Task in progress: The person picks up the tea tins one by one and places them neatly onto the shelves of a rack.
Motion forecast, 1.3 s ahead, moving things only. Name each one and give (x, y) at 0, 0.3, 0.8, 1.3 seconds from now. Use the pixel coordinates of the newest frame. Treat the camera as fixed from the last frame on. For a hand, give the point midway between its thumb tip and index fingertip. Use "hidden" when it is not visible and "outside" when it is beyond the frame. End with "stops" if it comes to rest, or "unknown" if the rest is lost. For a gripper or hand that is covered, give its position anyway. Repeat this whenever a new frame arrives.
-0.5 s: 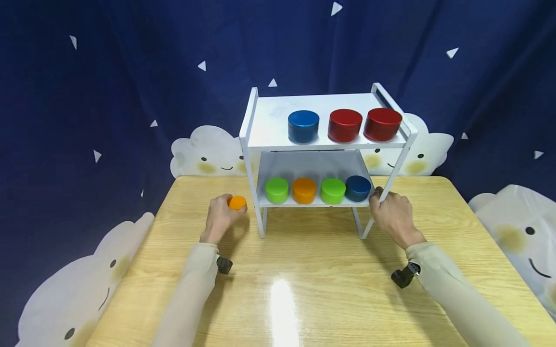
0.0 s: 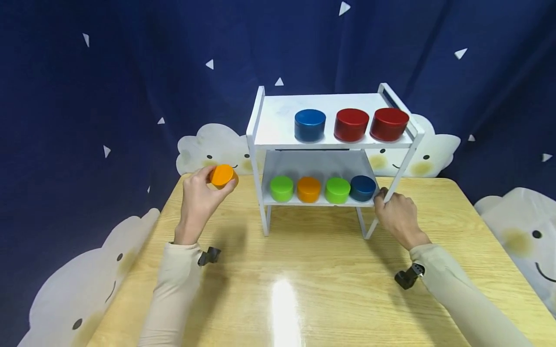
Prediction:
orange round tea tin: (223, 177) (223, 165) (261, 124) (270, 123)
left hand: (231, 176) (229, 163) (269, 124) (278, 123)

